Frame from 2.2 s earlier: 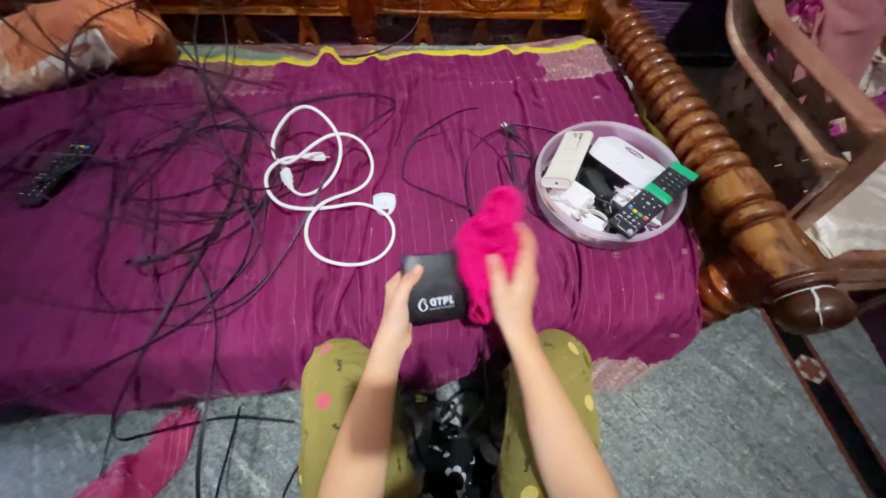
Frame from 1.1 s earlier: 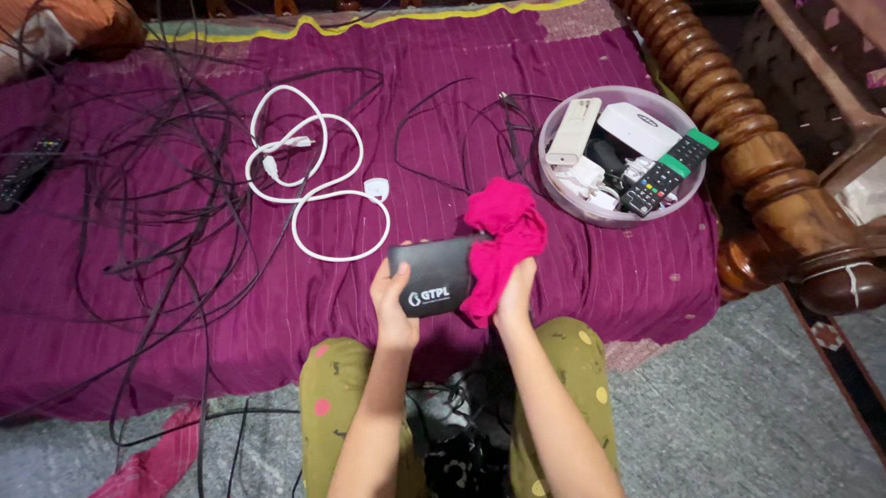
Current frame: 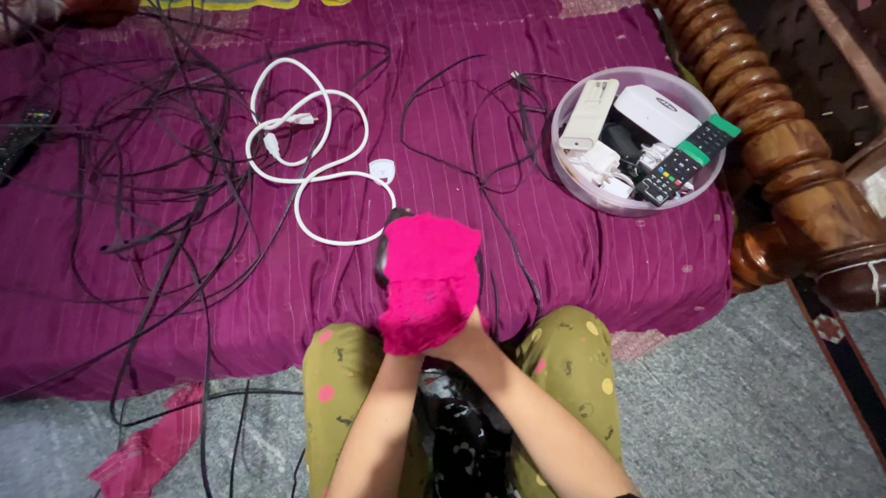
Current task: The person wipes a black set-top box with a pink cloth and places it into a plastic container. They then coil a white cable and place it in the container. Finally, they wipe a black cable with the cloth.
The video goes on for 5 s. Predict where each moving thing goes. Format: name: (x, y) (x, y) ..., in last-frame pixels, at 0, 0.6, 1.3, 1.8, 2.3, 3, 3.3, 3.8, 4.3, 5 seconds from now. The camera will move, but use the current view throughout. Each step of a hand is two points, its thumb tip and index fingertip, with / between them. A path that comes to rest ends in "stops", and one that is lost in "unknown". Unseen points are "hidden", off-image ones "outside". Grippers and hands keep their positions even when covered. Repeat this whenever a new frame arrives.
black set-top box: (415, 253) (412, 257) (408, 241) (405, 237) (401, 238) (405, 230) (414, 228) (413, 230) (403, 236) (411, 248)
bright pink cloth: (429, 281) (471, 248) (451, 229) (450, 231) (452, 233) (454, 230) (462, 230) (464, 229) (459, 230) (470, 228)
left hand: (440, 257)/(416, 235) (364, 257)/(411, 219) (384, 248)/(407, 218) (381, 239)/(407, 216) (371, 237)/(405, 221) (398, 238)/(424, 224) (413, 243)/(422, 214) (415, 246)/(419, 213) (394, 249)/(417, 224) (389, 257)/(395, 216)
right hand: (401, 321)/(398, 279) (446, 259)/(451, 233) (410, 278)/(423, 246) (413, 261)/(425, 230) (410, 257)/(419, 227) (408, 260)/(420, 222) (419, 255)/(439, 220) (423, 252)/(443, 219) (412, 255)/(427, 220) (435, 243)/(444, 221)

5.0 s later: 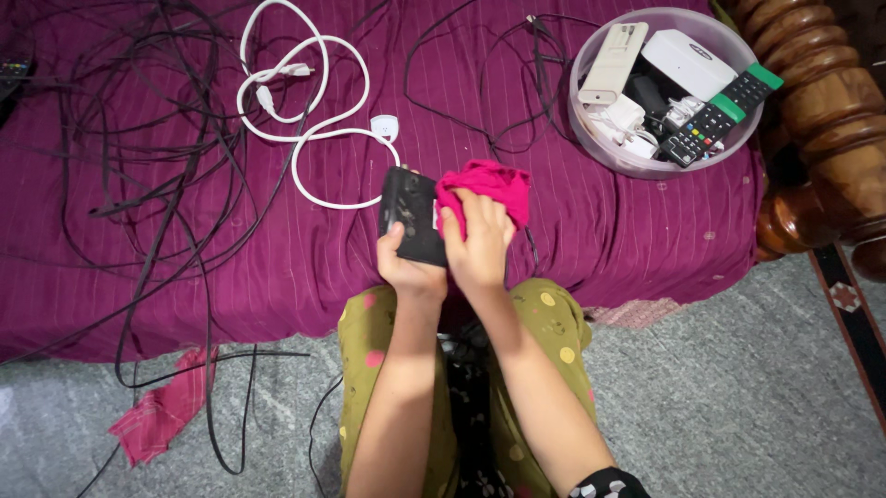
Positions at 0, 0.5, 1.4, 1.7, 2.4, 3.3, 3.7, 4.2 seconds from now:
black set-top box: (419, 219) (416, 215) (411, 220) (427, 223) (427, 210) (421, 201) (421, 203) (402, 206)
bright pink cloth: (485, 196) (496, 211) (482, 210) (495, 219) (489, 223) (496, 215) stops
left hand: (396, 228)/(402, 183) (347, 230)/(363, 169) (348, 236)/(375, 169) (345, 222)/(381, 175) (362, 214)/(389, 185) (428, 215)/(415, 187) (423, 221)/(423, 192) (392, 225)/(390, 187)
right hand: (446, 212)/(456, 189) (498, 195)/(476, 188) (490, 189)/(470, 198) (509, 189)/(485, 198) (517, 219)/(477, 186) (499, 209)/(468, 197) (497, 214)/(468, 203) (531, 208)/(525, 184)

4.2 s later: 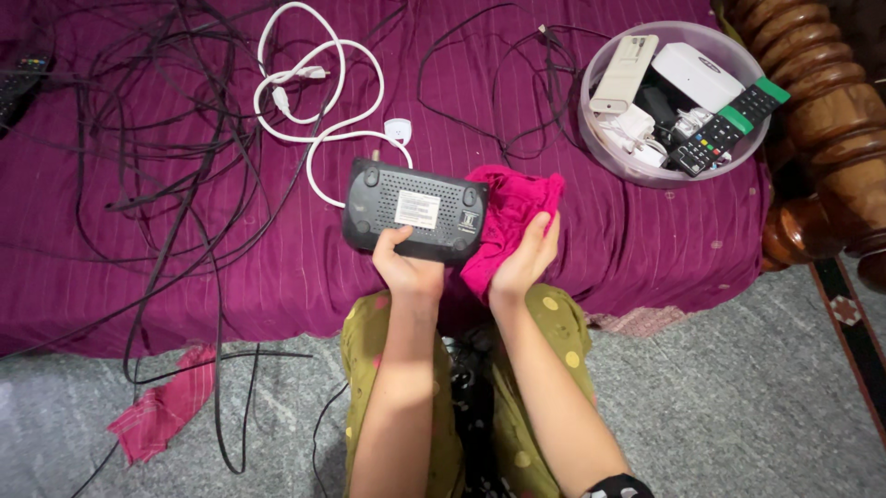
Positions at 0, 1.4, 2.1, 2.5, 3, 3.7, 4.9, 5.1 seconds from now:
black set-top box: (414, 212) (457, 241) (466, 229) (469, 227) (476, 252) (486, 239) (509, 233) (509, 231)
bright pink cloth: (507, 221) (518, 259) (529, 258) (524, 258) (523, 288) (545, 254) (565, 254) (549, 261)
left hand: (404, 230)/(402, 193) (437, 228)/(466, 218) (448, 225)/(470, 219) (450, 231)/(479, 217) (439, 232)/(478, 216) (427, 231)/(471, 211) (468, 236)/(483, 223) (480, 250)/(490, 227)
right hand: (543, 217)/(536, 193) (469, 311)/(488, 241) (493, 310)/(499, 233) (483, 303)/(498, 226) (518, 301)/(528, 259) (494, 310)/(500, 238) (583, 247)/(581, 231) (514, 296)/(497, 268)

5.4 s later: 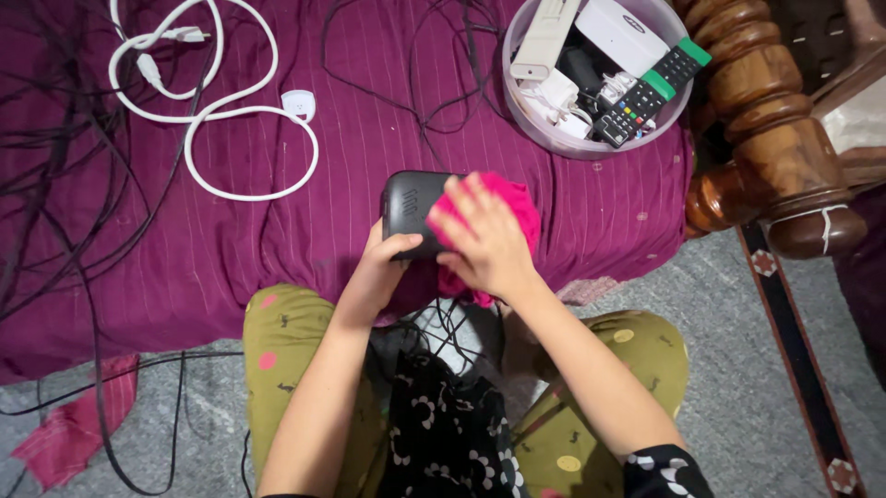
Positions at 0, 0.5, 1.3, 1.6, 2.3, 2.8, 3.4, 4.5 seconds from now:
black set-top box: (435, 216) (429, 211) (441, 220) (434, 214) (420, 218) (417, 225) (425, 215) (467, 212)
bright pink cloth: (489, 232) (486, 233) (482, 215) (490, 211) (474, 216) (468, 218) (456, 223) (460, 241)
left hand: (414, 236)/(424, 206) (409, 237)/(391, 173) (424, 269)/(417, 193) (409, 248)/(407, 185) (324, 204)/(387, 180) (328, 204)/(386, 184) (337, 202)/(392, 188) (439, 258)/(433, 207)
right hand: (440, 258)/(433, 208) (483, 229)/(470, 191) (449, 172)/(462, 154) (471, 140)/(476, 129) (429, 160)/(437, 141) (426, 217)/(425, 177) (427, 253)/(418, 200) (428, 287)/(413, 233)

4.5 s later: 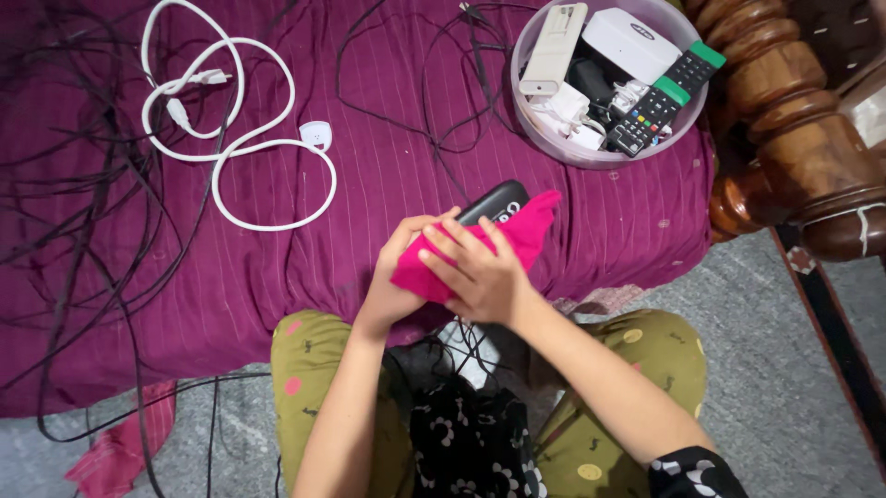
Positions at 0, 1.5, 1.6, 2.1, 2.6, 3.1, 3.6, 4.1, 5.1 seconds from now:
black set-top box: (475, 225) (463, 276) (464, 269) (446, 225) (455, 224) (443, 218) (442, 229) (646, 76) (616, 72)
bright pink cloth: (471, 253) (522, 259) (522, 245) (498, 241) (477, 250) (507, 228) (495, 231) stops
left hand: (450, 272)/(441, 223) (438, 262)/(449, 245) (430, 253)/(442, 238) (443, 246)/(423, 212) (438, 267)/(432, 211) (410, 244)/(420, 206) (382, 234)/(408, 208) (414, 227)/(431, 215) (342, 215)/(327, 201)
right hand: (441, 300)/(424, 248) (499, 246)/(497, 229) (518, 223)/(504, 212) (493, 229)/(511, 189) (458, 251)/(440, 219) (515, 185)/(540, 143) (477, 249)/(455, 210) (655, 105)/(650, 71) (574, 128)/(617, 72)

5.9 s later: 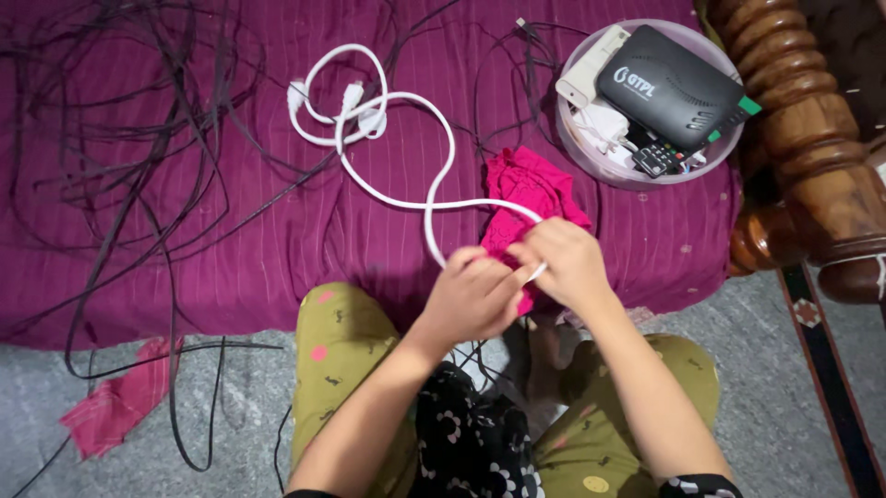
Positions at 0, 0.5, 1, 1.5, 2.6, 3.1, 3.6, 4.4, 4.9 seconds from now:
white cable: (415, 173) (533, 216) (601, 243) (583, 237) (525, 249) (502, 260) (504, 264) (487, 229) (495, 260)
left hand: (517, 291)/(523, 273) (419, 215)/(417, 203) (326, 192)/(263, 175) (511, 268)/(512, 244) (413, 196)/(430, 201) (439, 217)/(457, 218) (409, 223)/(416, 244) (404, 219)/(434, 226) (474, 271)/(494, 268)
right hand: (516, 249)/(530, 247) (791, 215)/(739, 202) (847, 230)/(801, 215) (601, 222)/(602, 207) (525, 274)/(523, 245) (536, 247)/(540, 235) (537, 264)/(550, 261) (541, 219)/(539, 223) (512, 247)/(515, 246)

